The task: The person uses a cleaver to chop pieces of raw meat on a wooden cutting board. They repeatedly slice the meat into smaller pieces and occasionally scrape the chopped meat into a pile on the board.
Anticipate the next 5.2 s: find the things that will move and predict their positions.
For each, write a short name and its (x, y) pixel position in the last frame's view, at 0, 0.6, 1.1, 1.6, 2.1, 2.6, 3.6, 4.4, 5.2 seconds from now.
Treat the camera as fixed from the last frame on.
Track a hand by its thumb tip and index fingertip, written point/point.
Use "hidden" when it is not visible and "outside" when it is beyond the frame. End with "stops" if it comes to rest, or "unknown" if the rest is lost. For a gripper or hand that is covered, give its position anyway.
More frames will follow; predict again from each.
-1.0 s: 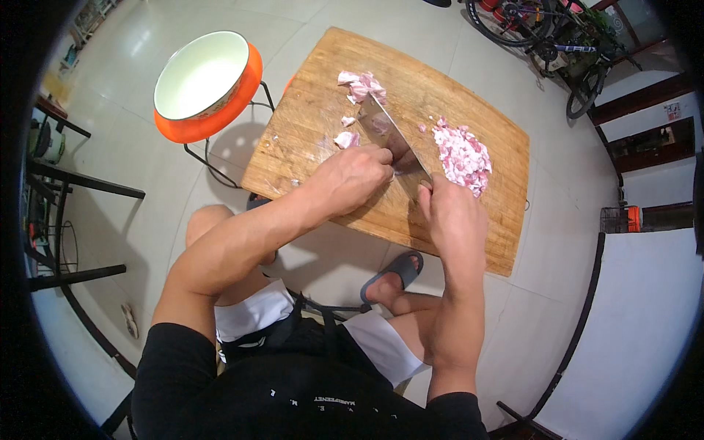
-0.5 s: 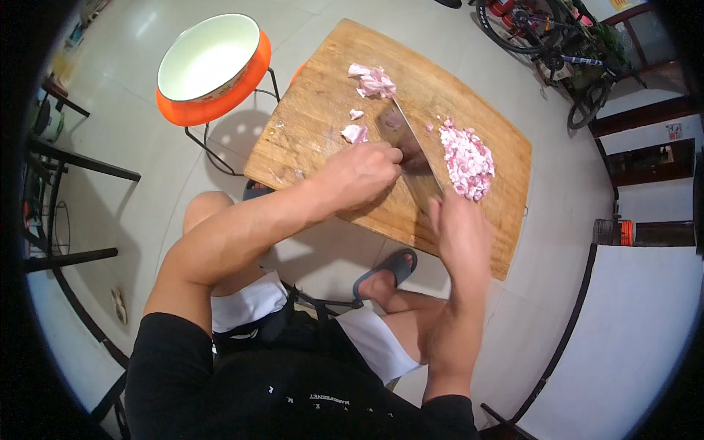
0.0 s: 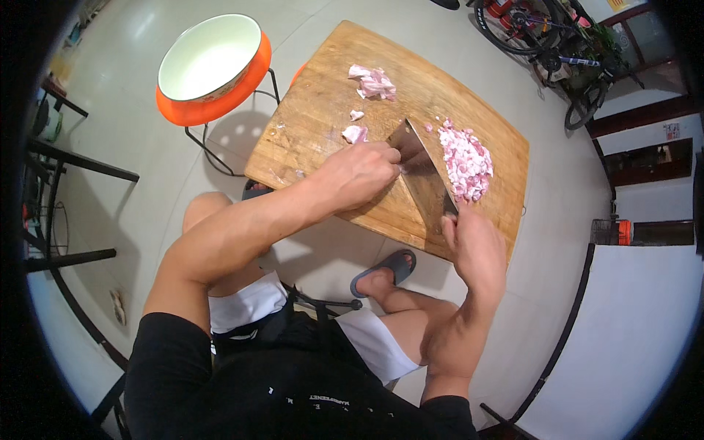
steel cleaver: (426, 173) (432, 144) (415, 163) (423, 140) (409, 160) (412, 129) (403, 154) (396, 132) (448, 180)
left hand: (384, 179)/(385, 175) (378, 186)/(389, 175) (379, 188)/(392, 177) (384, 192)/(388, 185) (384, 193)/(388, 185) (386, 197)/(386, 190) (379, 178)/(382, 174) (384, 180)/(385, 177) (392, 195)/(397, 188)
right hand: (445, 216)/(456, 221) (445, 186)/(447, 189) (436, 206)/(445, 214) (439, 177)/(442, 178) (438, 200)/(449, 210) (432, 168)/(439, 172) (427, 199)/(437, 207) (421, 184)/(433, 193) (464, 207)/(463, 215)

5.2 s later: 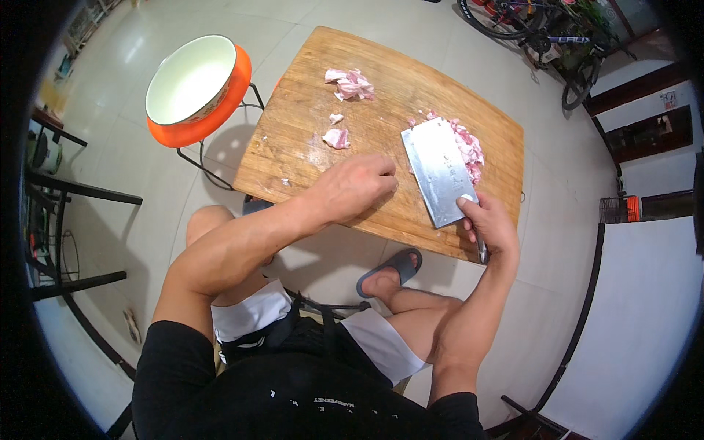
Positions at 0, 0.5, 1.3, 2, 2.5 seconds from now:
steel cleaver: (439, 173) (451, 153) (453, 146) (472, 146) (444, 147)
small piece of raw pork: hidden (427, 170) (419, 156) (408, 174) (409, 174)
left hand: (381, 194)/(386, 187) (409, 178)/(408, 170) (422, 153)/(429, 156) (406, 177)/(404, 169) (406, 179)/(402, 168)
right hand: (457, 199)/(457, 207) (467, 185)/(459, 186) (465, 178)/(457, 181) (478, 179)/(471, 184) (460, 186)/(465, 194)

